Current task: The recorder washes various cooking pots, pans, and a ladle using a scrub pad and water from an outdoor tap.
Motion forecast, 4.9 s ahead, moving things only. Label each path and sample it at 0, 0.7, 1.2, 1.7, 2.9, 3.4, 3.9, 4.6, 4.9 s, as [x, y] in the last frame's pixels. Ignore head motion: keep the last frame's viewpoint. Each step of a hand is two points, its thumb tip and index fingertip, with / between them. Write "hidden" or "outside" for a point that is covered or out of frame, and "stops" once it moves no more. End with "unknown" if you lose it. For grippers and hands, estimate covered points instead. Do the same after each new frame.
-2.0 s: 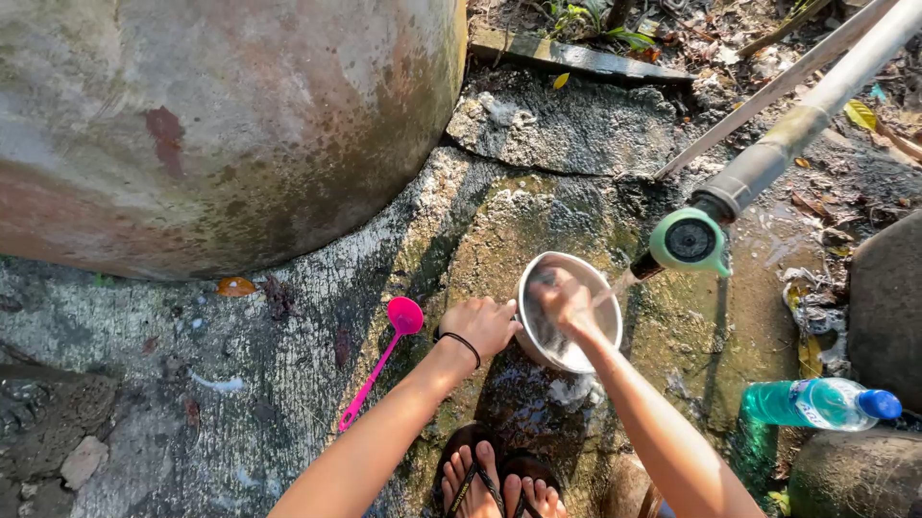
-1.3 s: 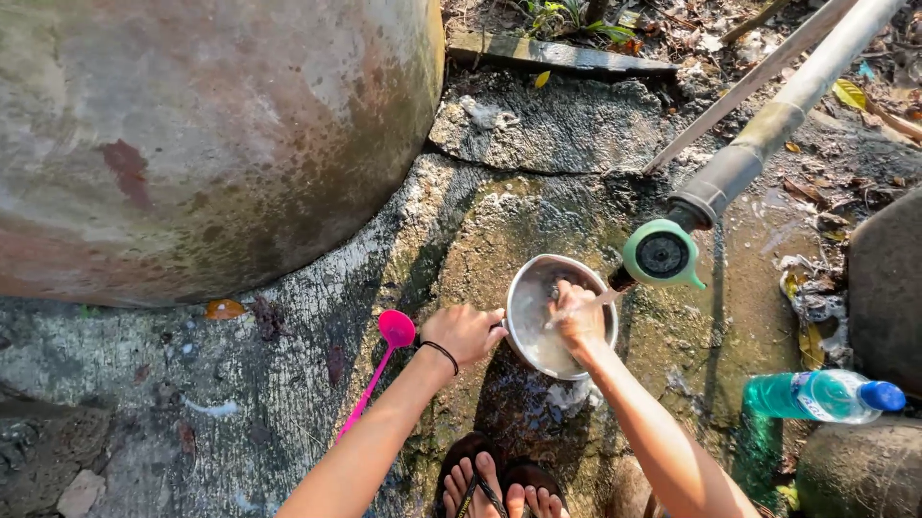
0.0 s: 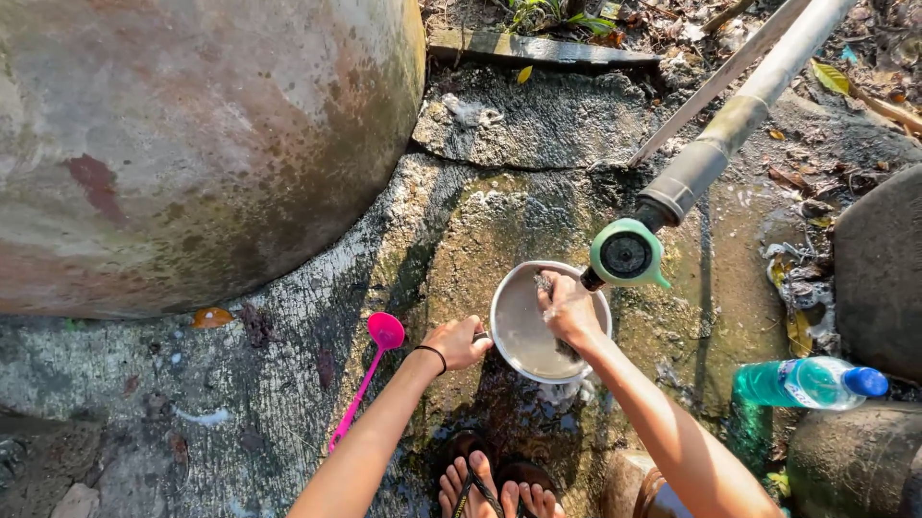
metal saucepan with black handle: [549, 321] [561, 319] [591, 325] [600, 316] [603, 317] [580, 286] [576, 288] [586, 326] [584, 327]
steel wool scrub pad: [545, 285] [525, 299] [547, 324] [556, 339] [556, 344] [550, 326] [548, 339] [550, 323] [552, 364]
left hand: [490, 344]/[477, 334] [501, 335]/[487, 332] [523, 343]/[520, 330] [533, 338]/[530, 328] [535, 345]/[537, 327] [506, 319]/[507, 298] [522, 340]/[514, 327] [537, 366]/[528, 330] [535, 367]/[530, 332]
right hand: [542, 292]/[548, 272] [523, 302]/[527, 294] [544, 332]/[544, 323] [546, 346]/[551, 330] [552, 355]/[547, 322] [541, 335]/[545, 304] [543, 352]/[532, 320] [539, 333]/[544, 317] [558, 378]/[554, 368]

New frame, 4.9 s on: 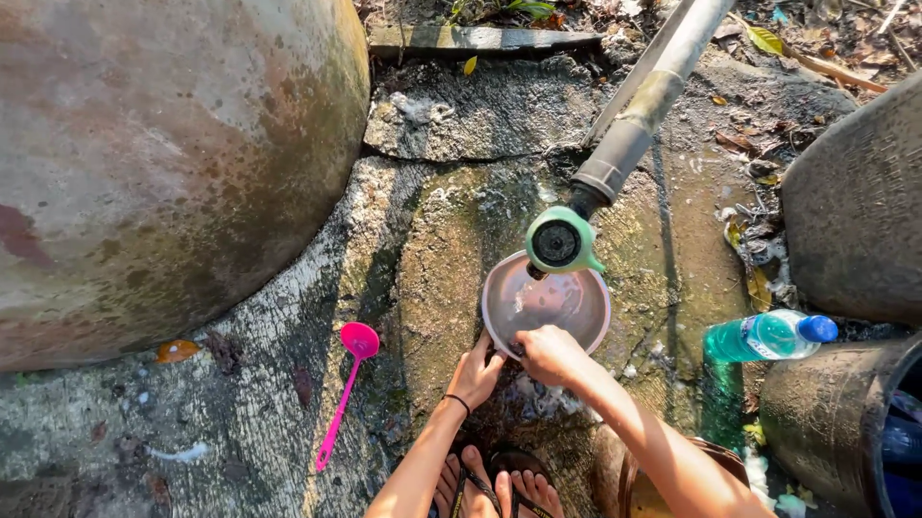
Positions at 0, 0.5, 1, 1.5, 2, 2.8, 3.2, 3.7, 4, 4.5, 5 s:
metal saucepan with black handle: [546, 305] [544, 296] [546, 297] [546, 300] [547, 298] [548, 298] [543, 298] [541, 296] [547, 306] [532, 282] [489, 260]
steel wool scrub pad: [520, 345] [512, 338] [512, 337] [510, 326] [509, 322] [511, 322] [509, 317] [508, 334] [545, 317] [500, 345] [522, 325]
left hand: [503, 350]/[495, 317] [496, 344]/[493, 311] [498, 344]/[493, 310] [495, 346]/[491, 309] [497, 344]/[496, 314] [499, 345]/[497, 327] [494, 346]/[493, 317] [491, 346]/[493, 317] [497, 349]/[488, 307] [478, 330]/[474, 285] [423, 317]/[449, 283]
right hand: [527, 358]/[523, 349] [513, 350]/[499, 328] [514, 347]/[502, 326] [507, 335]/[501, 313] [503, 328]/[498, 308] [507, 328]/[503, 305] [508, 324]/[504, 307] [506, 335]/[498, 319] [538, 328]/[535, 305] [505, 351]/[498, 322] [525, 340]/[522, 312]

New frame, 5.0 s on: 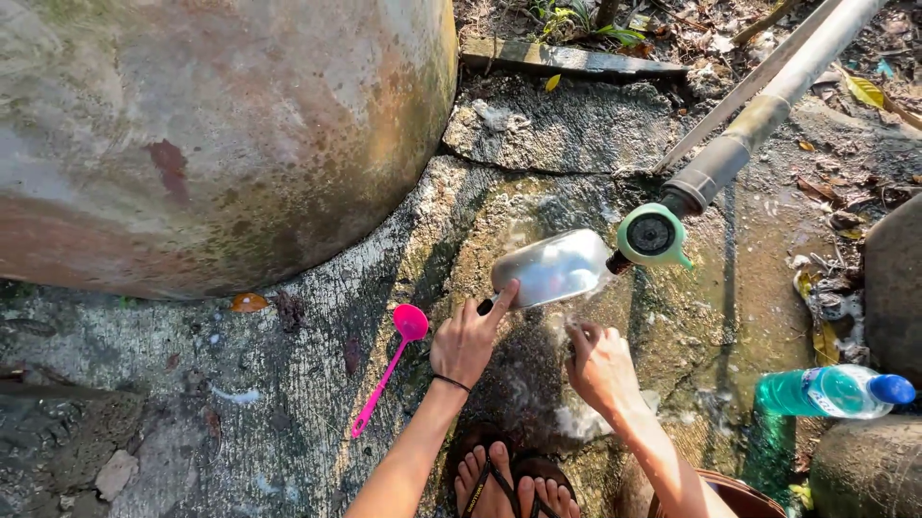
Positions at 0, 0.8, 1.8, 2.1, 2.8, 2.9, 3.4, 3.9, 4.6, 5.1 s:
metal saucepan with black handle: [552, 269] [562, 331] [573, 339] [569, 334] [578, 335] [583, 335] stops
steel wool scrub pad: [571, 340] [622, 357] [554, 362] [538, 346] [600, 329] [595, 335] [550, 337] [563, 341] [636, 361] [555, 339]
left hand: [477, 313]/[511, 284] [511, 369]/[505, 330] [516, 375]/[516, 329] [515, 371]/[514, 327] [526, 364]/[530, 321] [526, 363]/[532, 320] [522, 364]/[528, 320] [528, 356]/[538, 314] [528, 363]/[536, 319] [522, 364]/[531, 322]
right hand: [571, 354]/[572, 326] [577, 340]/[580, 336] [539, 354]/[543, 352] [535, 342]/[531, 336] [608, 351]/[612, 346] [590, 364]/[591, 362] [535, 343]/[538, 343] [561, 363]/[558, 366] [576, 364]/[575, 355] [539, 324]/[542, 320]

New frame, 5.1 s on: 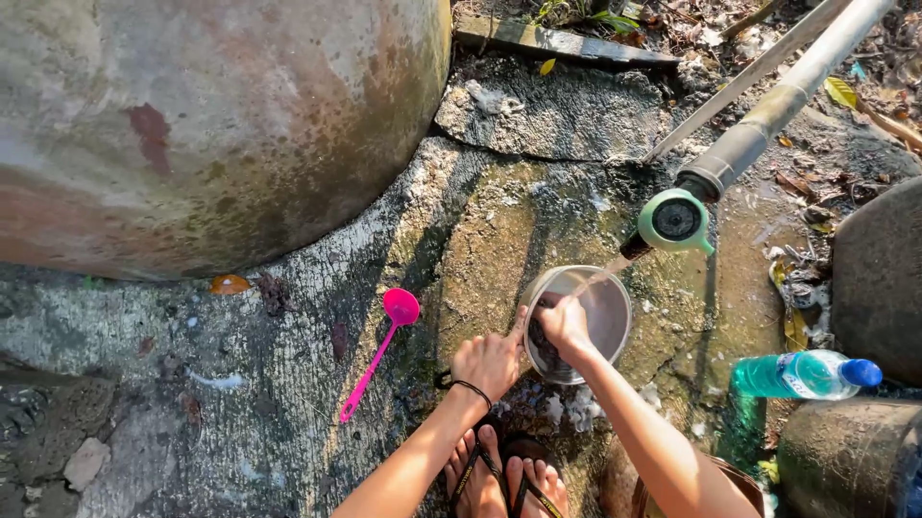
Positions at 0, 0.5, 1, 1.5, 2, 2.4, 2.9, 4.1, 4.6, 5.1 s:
metal saucepan with black handle: [576, 322] [578, 325] [551, 294] [507, 268] [553, 308] [552, 308] [553, 304] [548, 305] [552, 305] [557, 307]
steel wool scrub pad: [543, 324] [618, 350] [566, 327] [563, 316] [576, 285] [533, 340] [548, 318] [526, 330] [572, 341] [561, 277]
left hand: [511, 349]/[521, 307] [516, 349]/[523, 305] [485, 333]/[518, 293] [452, 321]/[469, 273] [501, 345]/[503, 300] [497, 345]/[500, 306] [499, 343]/[501, 318] [498, 348]/[496, 303] [500, 346]/[499, 304] [503, 344]/[507, 299]
right hand: [528, 309]/[530, 305] [559, 345]/[562, 344] [555, 326]/[551, 316] [565, 299]/[555, 291] [573, 299]/[573, 290] [530, 350]/[527, 338] [537, 333]/[542, 329] [531, 334]/[525, 336] [508, 321]/[506, 313] [549, 278]/[558, 275]

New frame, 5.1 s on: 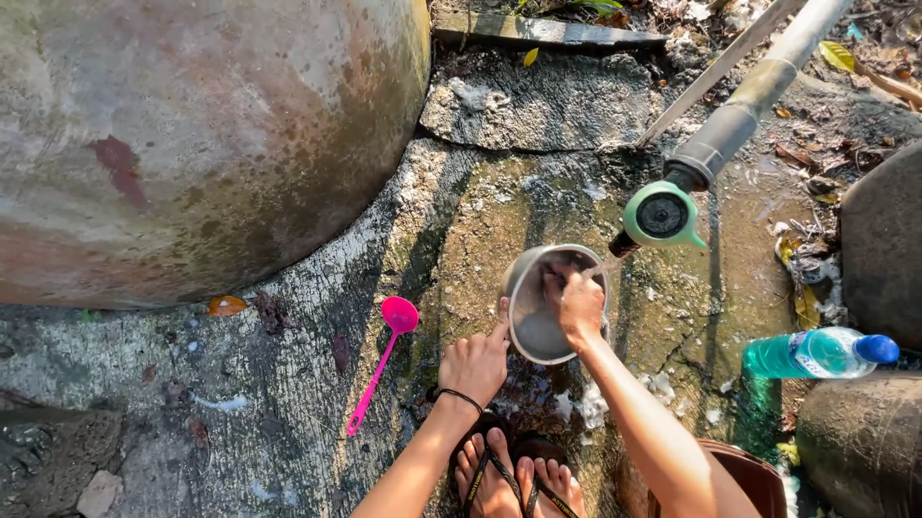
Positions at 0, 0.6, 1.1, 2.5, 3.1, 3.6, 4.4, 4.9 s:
metal saucepan with black handle: [555, 304] [537, 317] [545, 314] [541, 310] [538, 308] [465, 219] [488, 271] [496, 285]
steel wool scrub pad: [559, 272] [556, 288] [565, 318] [553, 283] [546, 306] [555, 294] [573, 292] [587, 313]
left hand: [503, 344]/[504, 298] [492, 335]/[500, 294] [517, 327]/[522, 290] [515, 331]/[516, 288] [504, 328]/[506, 285] [425, 296]/[423, 241] [442, 329]/[438, 287] [450, 340]/[445, 297]
right hand: [547, 274]/[556, 270] [561, 309]/[547, 297] [573, 328]/[563, 323] [544, 278]/[549, 273] [536, 317]/[536, 305] [545, 299]/[558, 283] [577, 321]/[586, 273] [598, 304]/[580, 314]

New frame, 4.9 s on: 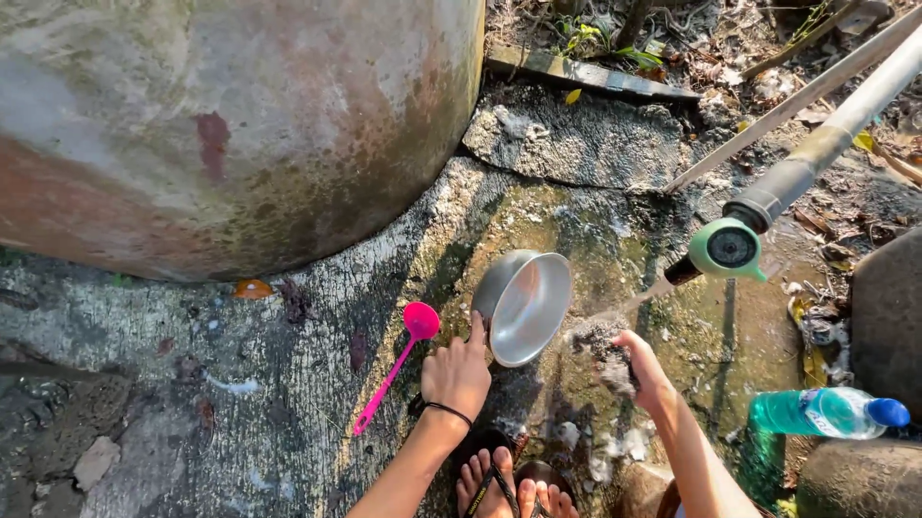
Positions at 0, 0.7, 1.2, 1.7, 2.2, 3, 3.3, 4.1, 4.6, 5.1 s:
metal saucepan with black handle: [523, 307] [578, 340] [582, 346] [581, 340] [602, 338] [599, 346] stops
steel wool scrub pad: [604, 347] [583, 307] [568, 369] [552, 381] [589, 376] [608, 340] [562, 352] [580, 387] [577, 302] [594, 387]
left hand: [473, 354]/[472, 312] [531, 363]/[526, 334] [523, 372]/[530, 320] [511, 369]/[530, 319] [547, 369]/[547, 321] [545, 376]/[536, 327] [543, 376]/[537, 321] [540, 373]/[539, 321] [542, 364]/[548, 315] [545, 364]/[553, 319]
right hand: [615, 339]/[596, 347] [591, 334]/[574, 306] [582, 381]/[576, 372] [543, 360]/[558, 380] [591, 380]/[585, 375] [608, 375]/[606, 343] [553, 348]/[558, 331] [566, 372]/[557, 358] [591, 332]/[577, 323] [601, 383]/[609, 385]

